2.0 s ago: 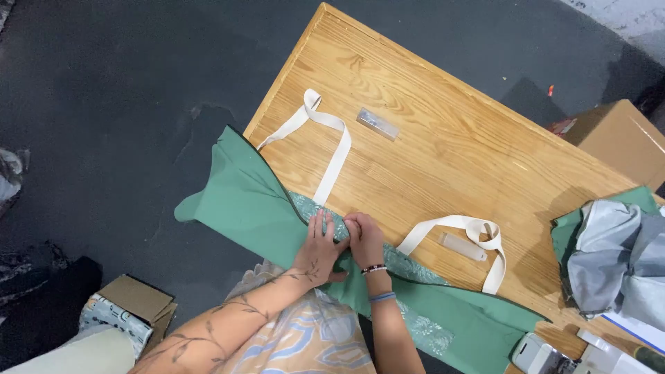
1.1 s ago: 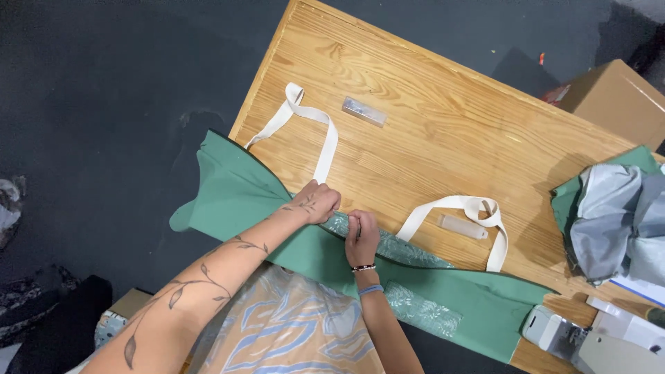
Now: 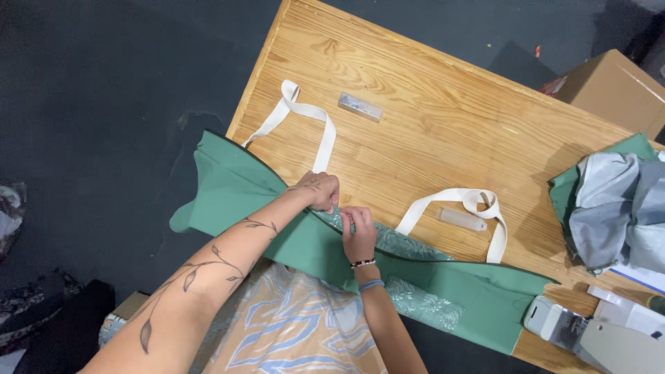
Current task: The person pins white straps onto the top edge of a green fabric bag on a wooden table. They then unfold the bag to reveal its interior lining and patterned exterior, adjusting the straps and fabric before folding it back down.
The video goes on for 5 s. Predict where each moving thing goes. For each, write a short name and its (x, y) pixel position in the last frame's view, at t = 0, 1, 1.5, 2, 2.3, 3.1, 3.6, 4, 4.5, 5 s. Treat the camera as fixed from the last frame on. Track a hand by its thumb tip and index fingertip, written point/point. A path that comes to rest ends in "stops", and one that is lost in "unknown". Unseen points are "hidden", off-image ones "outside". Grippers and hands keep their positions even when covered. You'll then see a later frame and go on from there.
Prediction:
green fabric bag with white straps: (337, 255) (337, 252) (336, 251) (338, 253) (337, 251) (352, 266) (354, 260) stops
left hand: (331, 211)/(334, 205) (321, 209)/(329, 198) (320, 206)/(330, 210) (320, 206)/(331, 209) (323, 213)/(330, 208) (352, 253)/(360, 219) (357, 218)/(356, 218) (364, 221)/(361, 212) (358, 217)/(359, 215) (360, 219)/(358, 216)
right hand: (342, 213)/(342, 213) (333, 211)/(338, 210) (335, 211)/(338, 212) (328, 214)/(355, 207) (333, 217)/(346, 211) (364, 240)/(376, 222) (378, 233)/(371, 217) (371, 224)/(372, 214) stops

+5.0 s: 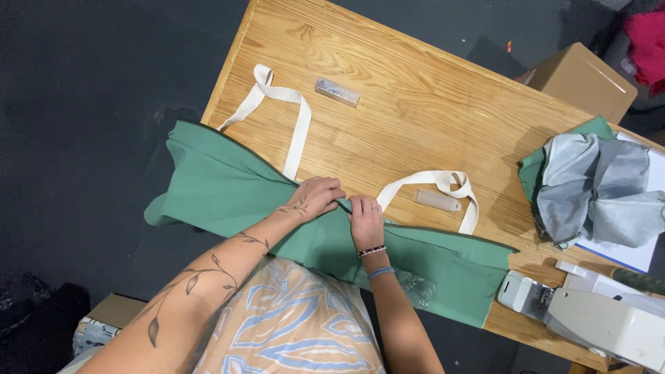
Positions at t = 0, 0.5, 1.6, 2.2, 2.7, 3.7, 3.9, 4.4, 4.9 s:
left hand: (337, 203)/(335, 200) (333, 208)/(330, 207) (339, 242)/(347, 205) (340, 242)/(346, 208) (340, 203)/(339, 207) (340, 203)/(335, 203) (343, 200)/(336, 201) (337, 201)/(341, 203) (337, 205)/(342, 205)
right hand: (347, 207)/(351, 199) (347, 222)/(345, 210) (367, 172)/(372, 176) (353, 213)/(354, 209) (356, 213)/(358, 210) (357, 215)/(357, 210) (356, 214)/(357, 210) (354, 209)/(352, 207) (349, 211)/(373, 207)

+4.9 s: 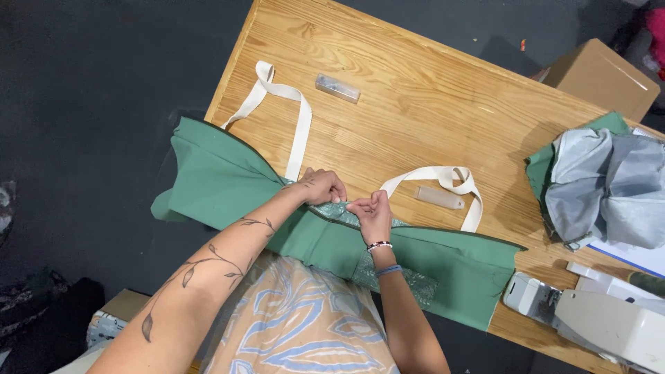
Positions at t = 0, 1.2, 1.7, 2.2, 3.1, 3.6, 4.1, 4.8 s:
green fabric bag with white straps: (339, 242) (314, 241) (310, 244) (315, 243) (318, 238) (319, 247) (315, 240) (313, 238)
left hand: (337, 201)/(342, 201) (205, 182)/(209, 171) (170, 175)/(178, 164) (176, 177)/(184, 168) (195, 176)/(218, 167) (223, 169)/(226, 165) (215, 159)/(217, 156) (202, 176)/(212, 167)
right hand: (347, 206)/(372, 202) (409, 263)/(408, 248) (416, 258)/(428, 252) (444, 261)/(453, 252) (484, 276)/(490, 276) (263, 231)/(277, 199) (287, 190)/(291, 185) (244, 181)/(246, 178)

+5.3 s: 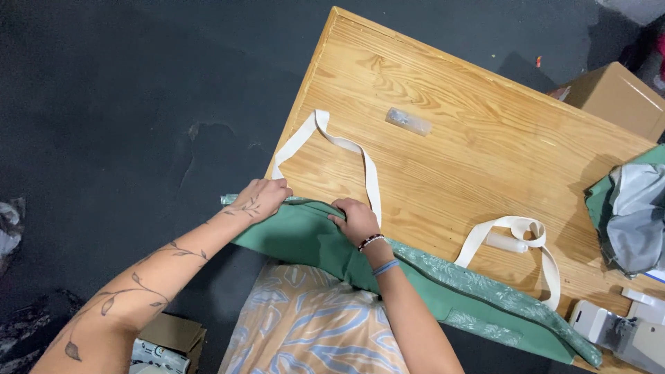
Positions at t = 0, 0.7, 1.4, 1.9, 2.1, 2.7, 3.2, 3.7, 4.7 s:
green fabric bag with white straps: (403, 276) (396, 272) (398, 270) (397, 271) (398, 271) (395, 272) (392, 274) (393, 274) (391, 265)
left hand: (279, 199)/(279, 201) (285, 198)/(279, 192) (283, 200)/(281, 189) (284, 195)/(283, 185) (282, 192)/(282, 185) (277, 192)/(278, 189) (277, 201)/(273, 199) (264, 232)/(277, 200) (275, 233)/(286, 202)
right hand: (329, 218)/(330, 212) (289, 203)/(294, 197) (283, 186)/(289, 184) (289, 182)/(292, 181) (289, 183)/(292, 182) (284, 192)/(285, 191) (277, 217)/(279, 210) (287, 200)/(296, 201) (433, 148)/(440, 146)

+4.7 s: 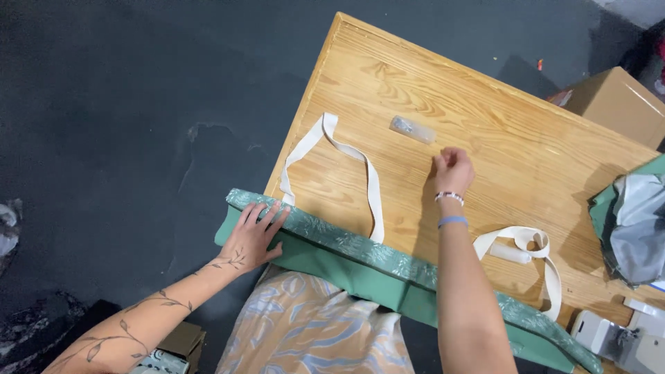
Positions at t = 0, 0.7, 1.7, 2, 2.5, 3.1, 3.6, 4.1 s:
green fabric bag with white straps: (395, 276) (377, 276) (391, 280) stops
left hand: (278, 242)/(288, 212) (276, 235)/(284, 210) (281, 206)/(276, 208) (288, 210)/(276, 196) (280, 209)/(279, 202) (282, 208)/(283, 201) (281, 207)/(287, 204) (273, 197)/(280, 197)
right hand: (437, 156)/(443, 154) (406, 177)/(410, 185) (293, 218)/(294, 214) (293, 218)/(293, 213) (294, 217)/(293, 214) (292, 214)/(293, 212) (294, 211)/(295, 212) (296, 210)/(308, 206)

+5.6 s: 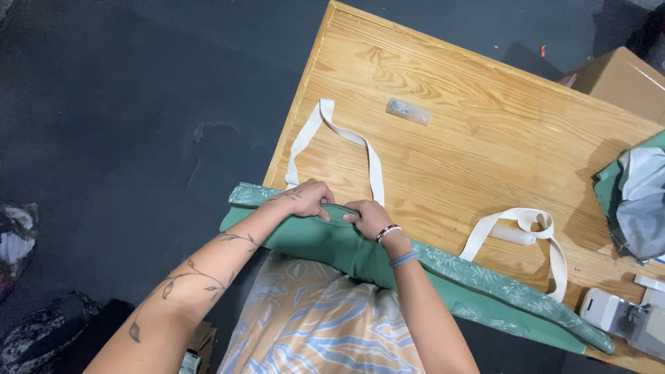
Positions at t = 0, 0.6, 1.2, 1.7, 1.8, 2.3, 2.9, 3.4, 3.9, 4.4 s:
left hand: (328, 222)/(330, 211) (327, 225)/(330, 215) (334, 216)/(334, 208) (332, 222)/(333, 209) (331, 220)/(331, 210) (327, 204)/(328, 199) (319, 204)/(317, 202) (318, 222)/(318, 211) (322, 217)/(319, 203) (317, 198)/(318, 196)

